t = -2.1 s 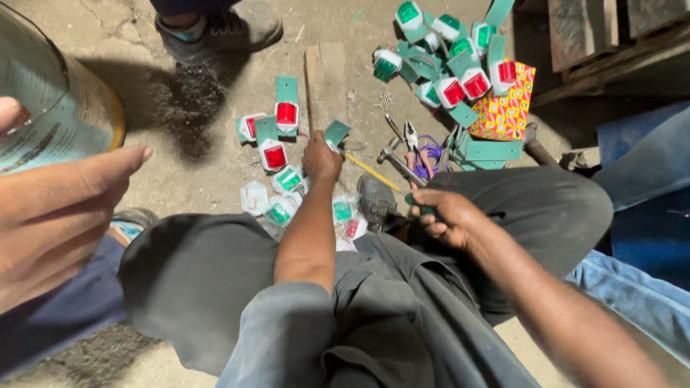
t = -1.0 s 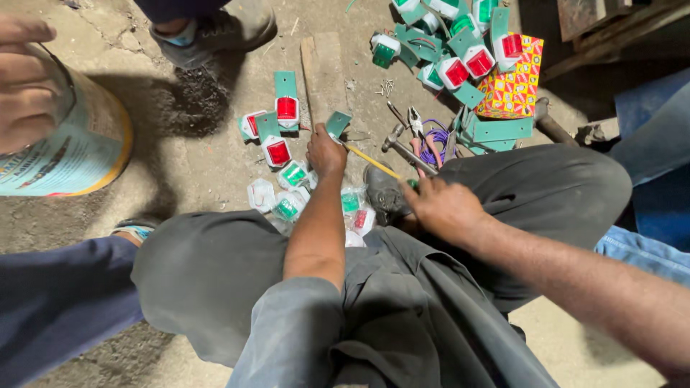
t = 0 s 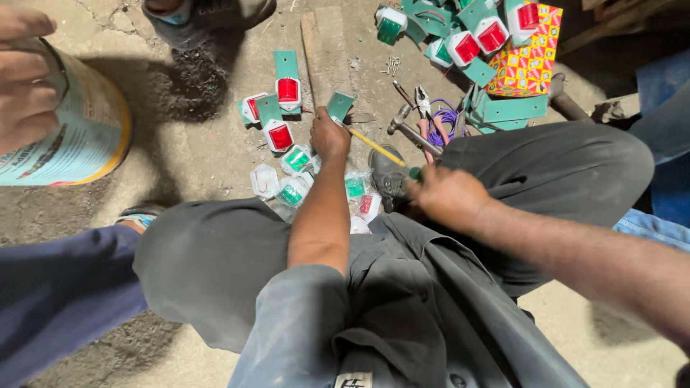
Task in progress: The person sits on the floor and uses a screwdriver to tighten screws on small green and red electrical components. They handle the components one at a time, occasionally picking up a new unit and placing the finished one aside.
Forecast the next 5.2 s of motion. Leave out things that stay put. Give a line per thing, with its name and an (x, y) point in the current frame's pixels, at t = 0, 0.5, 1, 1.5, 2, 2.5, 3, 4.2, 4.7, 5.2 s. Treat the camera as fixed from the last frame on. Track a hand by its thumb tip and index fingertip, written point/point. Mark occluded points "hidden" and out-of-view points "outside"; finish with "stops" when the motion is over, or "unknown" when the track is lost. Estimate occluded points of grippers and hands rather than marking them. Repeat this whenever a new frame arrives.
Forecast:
red lamp on green bracket: (337, 112) (335, 114) (338, 115) (337, 117) (335, 115) (332, 115) (332, 114) (329, 115) stops
right hand: (423, 181)/(411, 169) (423, 194)/(408, 177) (419, 177)/(408, 167) (420, 177)/(412, 165) (423, 189)/(409, 175) (419, 179)/(408, 171) (414, 177)/(408, 173) (414, 174)/(411, 164) stops

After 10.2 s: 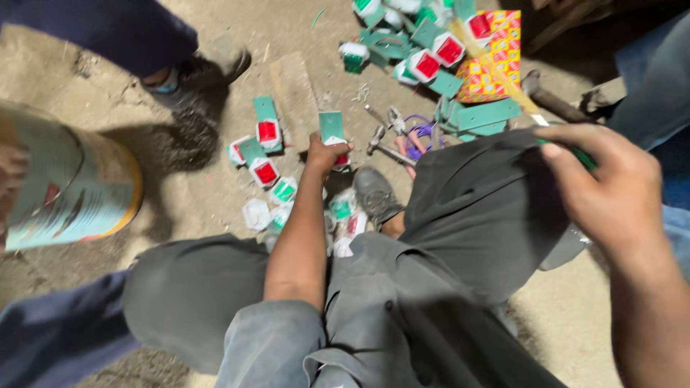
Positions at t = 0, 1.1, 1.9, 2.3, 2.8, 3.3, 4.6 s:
yellow-shaft screwdriver with green handle: (523, 102) (590, 116) (587, 69) (560, 64) (361, 133) (363, 148) (369, 185)
red lamp on green bracket: (334, 138) (449, 9) stops
red lamp on green bracket: (267, 126) (267, 126) (279, 136) (277, 128) (322, 160) (324, 163) (306, 154)
left hand: (350, 145)/(327, 132) (256, 124)/(249, 123) (299, 150)/(269, 138) (305, 141)/(285, 133) (341, 162)/(341, 155) (348, 164)/(343, 152) (337, 154)/(305, 143)
right hand: (539, 152)/(537, 140) (580, 185)/(578, 173) (588, 166)/(582, 152) (571, 161)/(564, 148) (377, 170)/(372, 153) (377, 177)/(375, 164) (398, 209)/(393, 186)

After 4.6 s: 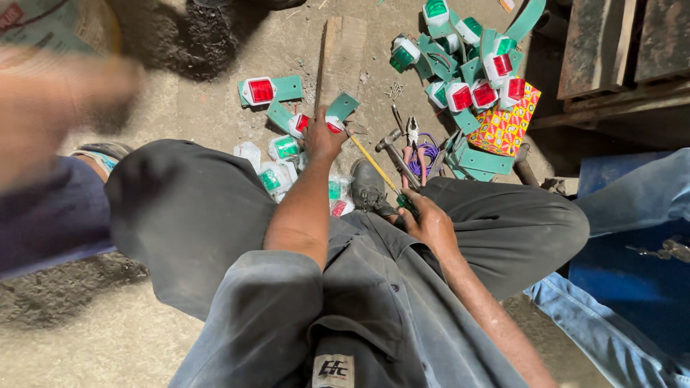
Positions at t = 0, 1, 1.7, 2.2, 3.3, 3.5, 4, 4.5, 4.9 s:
yellow-shaft screwdriver with green handle: (384, 177) (386, 177) (390, 175) (398, 163) (402, 163) (402, 165) (400, 166) (402, 169) (398, 171)
right hand: (401, 212)/(406, 189) (402, 213)/(404, 192) (403, 209)/(405, 188) (426, 192)/(423, 170) (424, 177)/(419, 169) (423, 189)/(420, 171) (423, 193)/(422, 175) (420, 199)/(417, 179) (420, 189)/(414, 178)

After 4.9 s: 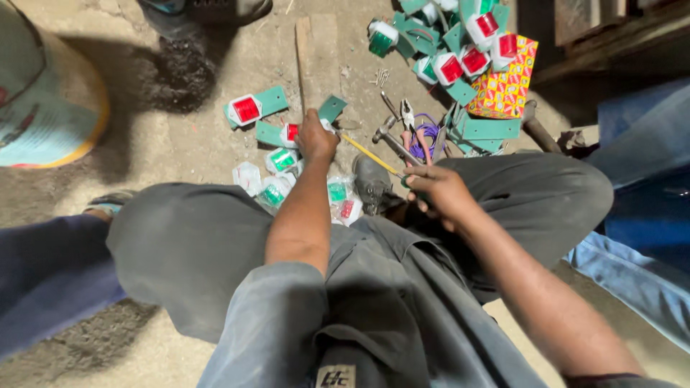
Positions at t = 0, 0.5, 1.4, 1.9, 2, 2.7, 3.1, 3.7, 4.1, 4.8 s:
right hand: (414, 182)/(407, 172) (414, 194)/(408, 180) (411, 187)/(403, 178) (412, 185)/(404, 176) (412, 184)/(405, 175) (410, 195)/(405, 187) (415, 181)/(409, 174) (409, 199)/(406, 190) (410, 182)/(401, 176) (411, 185)/(403, 174)

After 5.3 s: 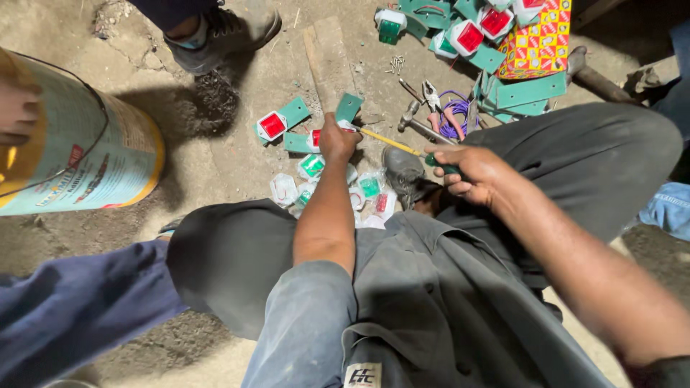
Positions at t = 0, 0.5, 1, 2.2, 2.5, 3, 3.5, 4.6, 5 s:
yellow-shaft screwdriver with green handle: (410, 150) (407, 151) (410, 146) (408, 148) (409, 147) (405, 143) (405, 149) (403, 154) (421, 106)
red lamp on green bracket: (346, 113) (344, 113) (344, 112) (341, 115) (344, 112) (343, 115) (343, 118) (343, 123) (336, 130)
left hand: (360, 133)/(335, 117) (359, 133)/(336, 119) (359, 133)/(334, 117) (359, 132)/(329, 114) (357, 133)/(330, 110) (360, 132)/(329, 109) (360, 134)/(332, 112) (359, 138)/(333, 118) (334, 111)/(332, 116)
right hand: (433, 156)/(423, 149) (431, 154)/(423, 148) (433, 153)/(427, 143) (435, 158)/(428, 152) (432, 156)/(424, 148) (435, 157)/(421, 152) (431, 159)/(420, 154) (426, 157)/(415, 153) (432, 144)/(427, 130)

